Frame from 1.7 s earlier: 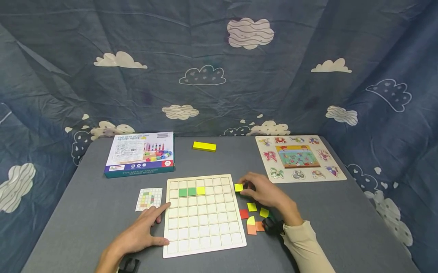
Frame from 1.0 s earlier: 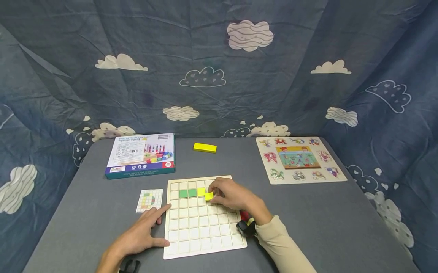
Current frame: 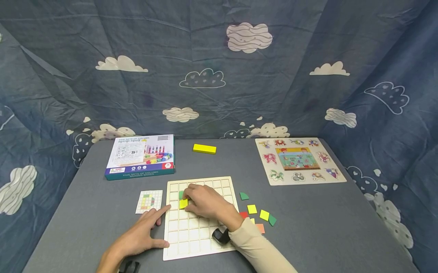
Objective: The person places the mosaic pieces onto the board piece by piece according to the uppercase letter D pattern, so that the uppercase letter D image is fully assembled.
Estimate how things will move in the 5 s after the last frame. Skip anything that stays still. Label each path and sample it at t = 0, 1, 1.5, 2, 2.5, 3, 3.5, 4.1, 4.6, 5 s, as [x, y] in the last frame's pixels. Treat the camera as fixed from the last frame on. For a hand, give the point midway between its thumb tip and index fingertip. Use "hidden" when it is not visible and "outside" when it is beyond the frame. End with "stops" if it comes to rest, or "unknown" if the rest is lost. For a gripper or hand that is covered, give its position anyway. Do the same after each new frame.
right hand: [192, 203] [192, 203] [199, 205] [221, 204] [239, 202] [253, 204] [256, 209] [255, 209] [253, 206] [251, 203]

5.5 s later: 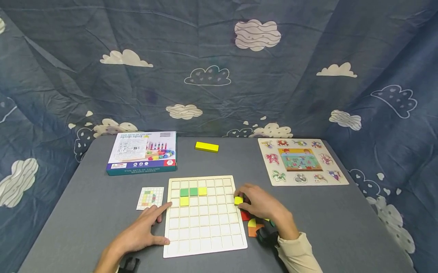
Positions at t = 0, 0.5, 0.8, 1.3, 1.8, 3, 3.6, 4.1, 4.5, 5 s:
yellow square tile: [238, 200] [222, 200] [212, 199] [194, 203] [187, 211] stops
right hand: [241, 201] [226, 200] [217, 200] [199, 204] [193, 210] [194, 215] [194, 214] [195, 212] [211, 210] [243, 201]

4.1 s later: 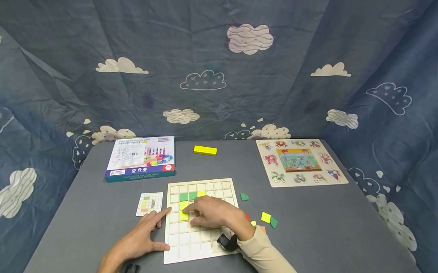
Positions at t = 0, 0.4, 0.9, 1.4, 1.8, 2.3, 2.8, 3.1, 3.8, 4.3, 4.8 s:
yellow square tile: [266, 217] [266, 217] [266, 217] [266, 217] [265, 216] [263, 214] [257, 208] [252, 203] [226, 202] [198, 213] [185, 220]
right hand: [194, 216] [210, 214] [242, 203] [264, 208] [269, 213] [268, 211] [264, 205] [259, 201] [232, 200] [206, 209] [194, 217]

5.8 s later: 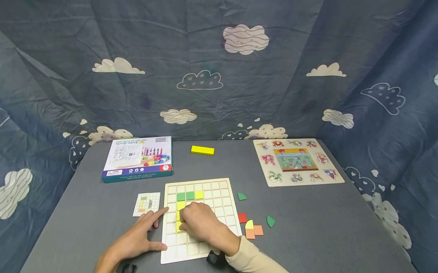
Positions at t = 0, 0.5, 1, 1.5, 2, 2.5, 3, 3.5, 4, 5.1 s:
orange square tile: [258, 231] [258, 231] [258, 231] hidden hidden hidden [259, 230] [259, 231] [252, 225] [216, 220]
right hand: [189, 225] [192, 227] [194, 224] [209, 222] [227, 220] [244, 225] [260, 233] [263, 232] [256, 226] [220, 221]

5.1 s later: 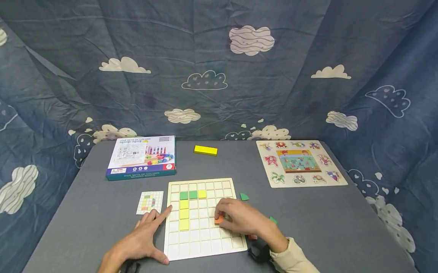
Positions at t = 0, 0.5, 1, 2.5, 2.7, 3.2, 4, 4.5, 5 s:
orange square tile: [219, 220] [196, 224] [186, 231] [184, 237] stops
right hand: [223, 220] [202, 224] [191, 230] [191, 236] [191, 236] [191, 236] [221, 229] [240, 228] [250, 230]

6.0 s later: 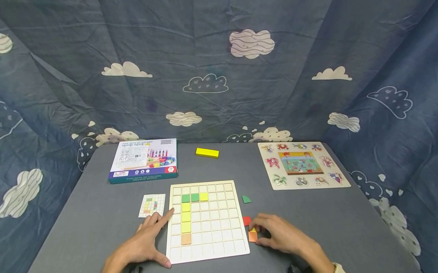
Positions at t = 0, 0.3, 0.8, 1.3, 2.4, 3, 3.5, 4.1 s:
orange square tile: [253, 237] [251, 236] [252, 234] [243, 225] [210, 222] [201, 235] [197, 237] [195, 238]
right hand: [257, 237] [255, 238] [257, 234] [248, 225] [215, 222] [208, 233] [203, 236] [202, 238]

